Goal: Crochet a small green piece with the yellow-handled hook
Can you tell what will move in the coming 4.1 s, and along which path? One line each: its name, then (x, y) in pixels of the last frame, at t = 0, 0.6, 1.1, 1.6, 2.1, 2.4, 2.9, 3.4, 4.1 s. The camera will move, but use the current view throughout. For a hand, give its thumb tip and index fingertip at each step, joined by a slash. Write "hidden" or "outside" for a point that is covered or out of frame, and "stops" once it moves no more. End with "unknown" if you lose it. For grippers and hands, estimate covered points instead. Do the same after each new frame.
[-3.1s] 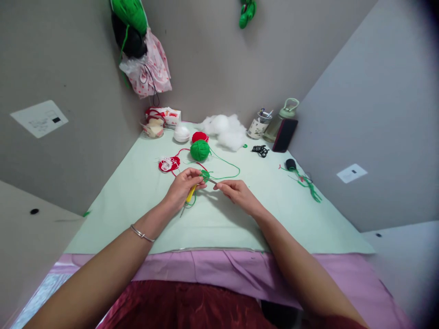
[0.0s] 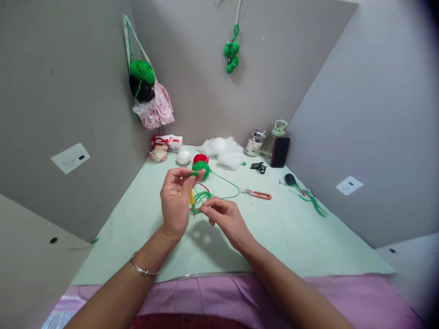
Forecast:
yellow-handled crochet hook: (192, 197) (178, 204) (194, 229) (208, 243) (242, 221) (241, 232) (250, 220) (250, 222) (318, 216)
small green crochet piece: (195, 174) (179, 181) (197, 201) (203, 213) (219, 220) (220, 228) (234, 222) (235, 224) (327, 226)
loose length of green yarn: (202, 200) (199, 207) (199, 207) (199, 207) (199, 207) (199, 207) (203, 208) (205, 210) (181, 212)
left hand: (197, 172)/(190, 174) (180, 181)/(173, 181) (195, 204)/(192, 196) (206, 215)/(207, 209) (220, 221)/(221, 220) (230, 233)/(224, 233) (223, 229)/(227, 238) (229, 241)/(231, 251) unknown
right hand: (199, 210)/(200, 214) outside outside (207, 239)/(196, 233) (240, 220)/(226, 217) (222, 227)/(220, 223) (240, 218)/(235, 213) (237, 221)/(235, 217) (323, 221)/(324, 217)

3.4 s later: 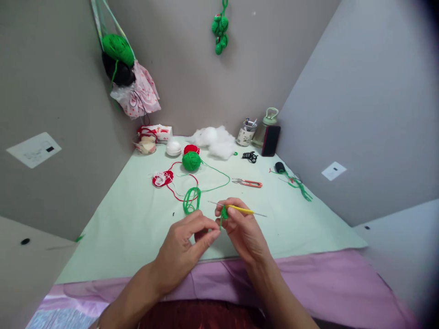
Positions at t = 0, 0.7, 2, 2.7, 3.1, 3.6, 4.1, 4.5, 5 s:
yellow-handled crochet hook: (239, 209) (304, 200) (241, 227) (239, 227) (241, 225) (235, 230) (239, 227) (245, 220) (246, 221)
small green crochet piece: (224, 213) (312, 209) (217, 217) (215, 218) (216, 217) (213, 216) (216, 217) (216, 218) (217, 222)
loose length of green yarn: (192, 200) (167, 203) (171, 206) stops
right hand: (226, 209)/(225, 205) (309, 204)/(310, 200) (217, 217)/(217, 215) (217, 218)/(217, 218) (218, 216)/(220, 215) (218, 220)/(215, 220) (219, 219)/(217, 218) (227, 214)/(221, 212) (225, 218)/(220, 217)

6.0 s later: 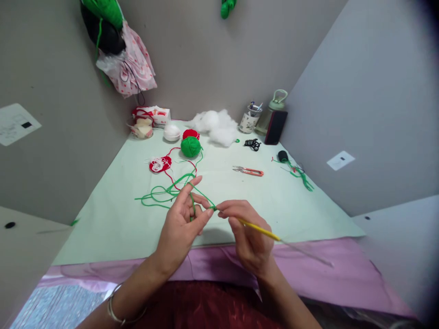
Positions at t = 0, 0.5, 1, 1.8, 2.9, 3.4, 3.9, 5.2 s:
yellow-handled crochet hook: (258, 228) (262, 225) (251, 203) (250, 200) (242, 247) (251, 209) (256, 207) (229, 246)
left hand: (218, 210)/(201, 177) (218, 205)/(213, 187) (220, 206)/(212, 186) (221, 205)/(216, 189) (219, 210)/(208, 184) (220, 208)/(214, 187) (215, 203)/(213, 189) (216, 206)/(216, 191)
right hand: (231, 217)/(219, 218) (232, 215)/(222, 211) (230, 200)/(221, 201) (230, 198)/(223, 201) (223, 220)/(211, 215) (232, 203)/(222, 206) (232, 203)/(224, 205) (220, 219)/(209, 212)

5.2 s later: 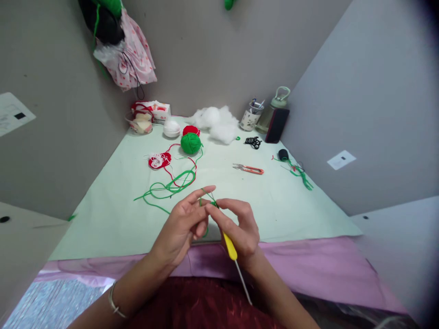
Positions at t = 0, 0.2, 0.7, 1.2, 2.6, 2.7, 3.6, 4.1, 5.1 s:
yellow-handled crochet hook: (228, 243) (265, 210) (257, 214) (255, 196) (260, 205) (249, 207) (253, 199) (260, 228) (256, 225)
right hand: (220, 216)/(209, 209) (237, 204)/(227, 204) (230, 205)/(221, 202) (239, 194)/(228, 198) (235, 200)/(226, 202) (230, 201)/(222, 202) (235, 197)/(226, 200) (235, 213)/(221, 214) (230, 212)/(216, 216)

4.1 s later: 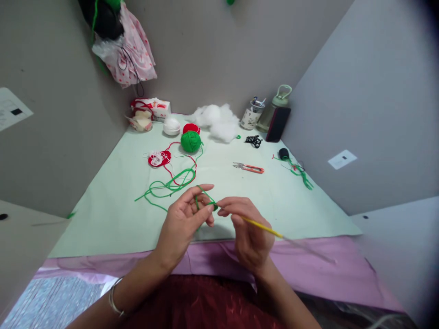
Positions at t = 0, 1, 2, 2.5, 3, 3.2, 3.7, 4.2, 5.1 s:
yellow-handled crochet hook: (261, 227) (257, 224) (235, 237) (256, 199) (262, 217) (262, 214) (256, 228) (257, 204) (234, 217)
small green crochet piece: (215, 207) (215, 207) (213, 203) (216, 205) (214, 206) (215, 206) (217, 207) (214, 208) (211, 198)
loose length of green yarn: (169, 186) (168, 186) (168, 185) (169, 185) (169, 185) (169, 186) (169, 186) (170, 186) (159, 189)
left hand: (217, 203)/(214, 187) (217, 208)/(211, 189) (220, 201)/(221, 190) (220, 203)/(217, 188) (215, 202)/(214, 188) (214, 203)/(214, 189) (221, 211)/(212, 182) (217, 202)/(215, 186) (217, 193)/(221, 186)
right hand: (235, 211)/(221, 212) (230, 210)/(217, 215) (221, 210)/(213, 205) (236, 197)/(228, 198) (236, 210)/(225, 208) (237, 209)/(226, 209) (226, 213)/(213, 210) (235, 200)/(225, 202) (219, 198)/(212, 193)

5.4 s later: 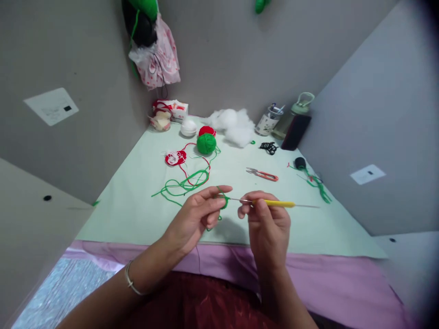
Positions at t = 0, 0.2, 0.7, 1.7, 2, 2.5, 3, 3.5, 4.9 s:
yellow-handled crochet hook: (274, 203) (267, 210) (274, 204) (280, 238) (246, 247) (269, 226) (270, 210) (274, 209) (266, 222)
small green crochet piece: (224, 202) (231, 207) (235, 205) (232, 209) (232, 208) (232, 209) (233, 207) (233, 207) (232, 210)
left hand: (230, 198)/(231, 190) (238, 207)/(236, 189) (240, 202)/(239, 191) (232, 207)/(233, 192) (235, 205)/(234, 189) (239, 205)/(234, 188) (239, 204)/(232, 185) (237, 204)/(231, 186) (235, 205)/(230, 190)
right hand: (256, 198)/(245, 200) (244, 201)/(235, 200) (255, 200)/(248, 200) (251, 220)/(239, 218) (234, 219)/(225, 212) (240, 212)/(231, 205) (247, 201)/(236, 200) (251, 203)/(243, 202) (238, 211)/(230, 205)

